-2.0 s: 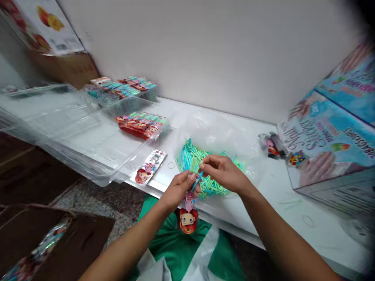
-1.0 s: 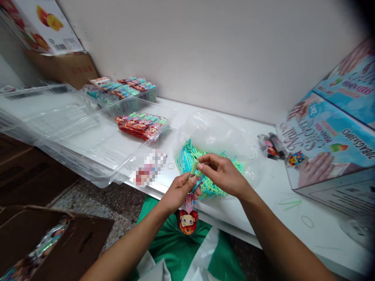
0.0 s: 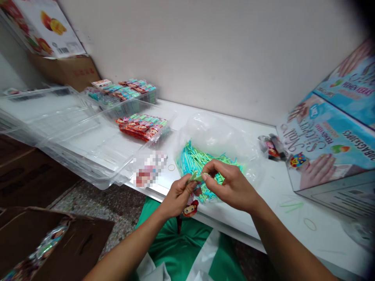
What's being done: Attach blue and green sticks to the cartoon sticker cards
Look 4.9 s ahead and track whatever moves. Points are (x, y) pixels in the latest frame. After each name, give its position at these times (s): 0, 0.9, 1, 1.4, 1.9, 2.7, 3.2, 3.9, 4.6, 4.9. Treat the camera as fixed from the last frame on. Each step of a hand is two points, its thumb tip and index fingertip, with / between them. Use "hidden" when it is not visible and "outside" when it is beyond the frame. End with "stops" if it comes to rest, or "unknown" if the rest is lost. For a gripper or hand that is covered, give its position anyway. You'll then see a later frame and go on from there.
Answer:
cartoon sticker card packet: (192, 199) (187, 174) (186, 173) (172, 148) (142, 113) hidden hidden hidden hidden hidden
cartoon sticker card packet: (151, 169) (151, 169) (151, 169) (151, 169) (151, 169) (153, 165) (150, 165) (156, 165) (190, 148) (183, 167)
small bunch of blue and green sticks: (196, 179) (190, 171) (188, 170) (174, 141) hidden hidden hidden hidden hidden hidden
small bunch of blue and green sticks: hidden hidden hidden hidden hidden hidden hidden (199, 150) (196, 158) (205, 155)
left hand: (197, 184)/(201, 188) (193, 185)/(190, 160) (192, 184)/(189, 160) (170, 147)/(173, 143) (150, 109)/(148, 106) (163, 168)/(156, 168) (156, 164)/(154, 166) (156, 154)/(155, 158) (189, 141)/(188, 144) (183, 151)/(176, 152)
right hand: (205, 176)/(205, 179) (204, 167)/(206, 147) (205, 165)/(206, 145) (212, 149)/(213, 131) (222, 150)/(220, 143) (209, 174)/(206, 174) (190, 165)/(193, 165) (199, 155)/(201, 157) (198, 163)/(201, 168) (204, 159)/(205, 165)

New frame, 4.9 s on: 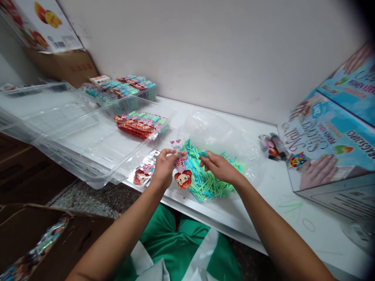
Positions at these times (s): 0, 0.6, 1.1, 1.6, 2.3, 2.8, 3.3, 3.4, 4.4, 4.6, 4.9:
cartoon sticker card packet: (180, 166) (179, 174) (182, 187) (177, 179) (179, 175) (176, 179) (174, 205) (175, 205) (178, 211) stops
small bunch of blue and green sticks: (203, 155) (203, 155) (197, 159) (195, 164) (194, 170) (193, 174) (191, 176) (188, 174) (190, 175) stops
left hand: (180, 151)/(174, 151) (186, 162)/(188, 162) (192, 173)/(194, 167) (189, 172)/(189, 174) (190, 175)/(189, 177) (187, 180)/(192, 176) (194, 184)/(193, 191) (193, 181)/(192, 188) (192, 181)/(197, 188) stops
right hand: (203, 158)/(204, 165) (202, 160)/(205, 164) (195, 165)/(201, 170) (195, 171)/(197, 174) (197, 177)/(202, 180) (201, 183)/(197, 178) (195, 176)/(191, 175) (192, 174)/(189, 169) (197, 171)/(195, 174) (195, 171)/(191, 169) (197, 171)/(196, 175)

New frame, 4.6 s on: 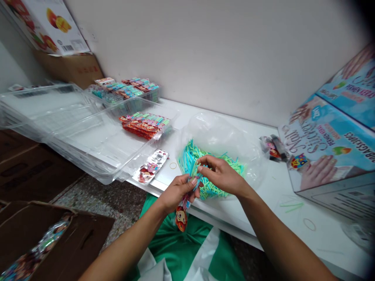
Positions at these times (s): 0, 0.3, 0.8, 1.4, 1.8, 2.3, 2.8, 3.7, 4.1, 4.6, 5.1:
cartoon sticker card packet: (185, 205) (185, 205) (185, 206) (185, 205) (182, 203) (173, 201) (175, 200) (180, 196) (186, 176) (183, 165) hidden
small bunch of blue and green sticks: (195, 173) (196, 174) (196, 175) (196, 175) (194, 174) (181, 172) (183, 171) (186, 169) (186, 170) (183, 157) hidden
left hand: (198, 179)/(202, 186) (198, 180)/(204, 186) (199, 183)/(206, 187) (198, 182)/(204, 186) (196, 181)/(200, 186) (183, 176)/(187, 181) (188, 175)/(190, 181) (191, 175)/(192, 178) (190, 180)/(189, 160) (182, 167)/(185, 164) unknown
right hand: (200, 168)/(196, 166) (202, 169)/(201, 173) (198, 169)/(197, 172) (201, 168)/(200, 172) (199, 166)/(198, 168) (201, 168)/(201, 166) (209, 156)/(207, 159) (195, 171)/(193, 156) (197, 168)/(198, 145) (199, 154)/(200, 137) (219, 150)/(216, 143)

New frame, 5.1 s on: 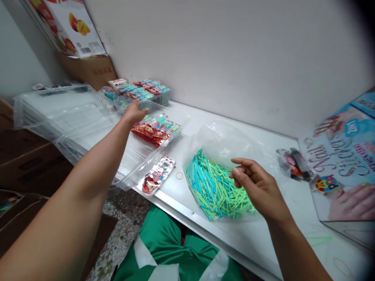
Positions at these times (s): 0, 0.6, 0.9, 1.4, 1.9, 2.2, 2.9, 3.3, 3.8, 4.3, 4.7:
cartoon sticker card packet: (159, 175) (159, 173) (161, 174) (163, 184) (171, 188) (179, 175) (192, 190) (193, 201) (192, 193) (184, 195) (186, 195)
small bunch of blue sticks: hidden hidden hidden hidden (215, 160) (215, 170) (216, 177) (214, 179) (211, 185) (218, 206) (224, 190)
right hand: (236, 172)/(232, 163) (234, 186)/(227, 180) (233, 191)/(227, 188) (201, 178)/(203, 177) (215, 168)/(214, 172) (215, 178)/(216, 181) (216, 185)/(219, 190) (212, 184)/(220, 193) (210, 190)/(217, 197) (224, 214)/(225, 214) (226, 196)/(228, 197)

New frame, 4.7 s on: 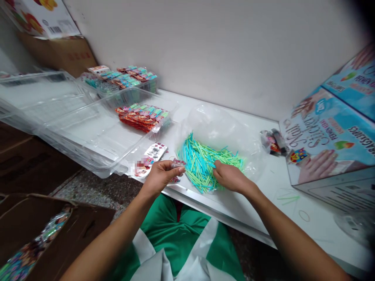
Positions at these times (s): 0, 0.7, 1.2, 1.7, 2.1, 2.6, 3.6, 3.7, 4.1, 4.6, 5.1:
cartoon sticker card packet: (177, 169) (188, 167) (185, 166) (185, 171) (182, 171) (186, 184) (188, 191) (189, 191) (190, 193) stops
small bunch of blue sticks: (213, 166) (194, 173) (203, 171) (199, 169) (198, 172) (197, 176) (193, 169) (194, 169) stops
left hand: (185, 169)/(183, 170) (195, 168)/(195, 167) (194, 168)/(195, 168) (193, 172)/(193, 171) (192, 175)/(193, 173) (197, 180)/(196, 185) (195, 173)/(197, 180) (196, 174)/(197, 180) (198, 176)/(199, 181) (198, 176)/(200, 183) (199, 177)/(200, 185)
right hand: (214, 171)/(216, 172) (202, 183)/(204, 185) (206, 178)/(207, 180) (205, 176)/(209, 177) (208, 178)/(208, 179) (202, 180)/(190, 163) (202, 167)/(202, 172) (203, 168)/(203, 172) (199, 165)/(197, 168) (200, 166)/(196, 162) (202, 167)/(199, 166)

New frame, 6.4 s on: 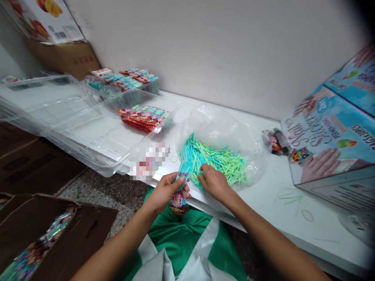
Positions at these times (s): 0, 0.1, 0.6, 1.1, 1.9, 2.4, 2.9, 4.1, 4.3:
cartoon sticker card packet: (179, 197) (181, 198) (182, 196) (185, 197) (186, 173) (133, 108) (126, 97) hidden hidden
small bunch of blue sticks: (184, 171) (185, 172) (188, 171) (189, 170) (187, 170) (135, 95) hidden hidden hidden
left hand: (187, 178)/(187, 183) (188, 178)/(188, 182) (191, 176)/(191, 181) (196, 179)/(194, 183) (193, 181)/(193, 165) (139, 106)/(137, 101) (135, 92)/(131, 91) (163, 144)/(162, 145) (164, 162)/(161, 156)
right hand: (201, 175)/(202, 172) (202, 173)/(201, 169) (210, 151)/(206, 153) (200, 156)/(196, 158) (201, 164)/(207, 143) (212, 149)/(213, 140) (219, 149)/(216, 145) (209, 165)/(204, 163) (213, 168)/(208, 166)

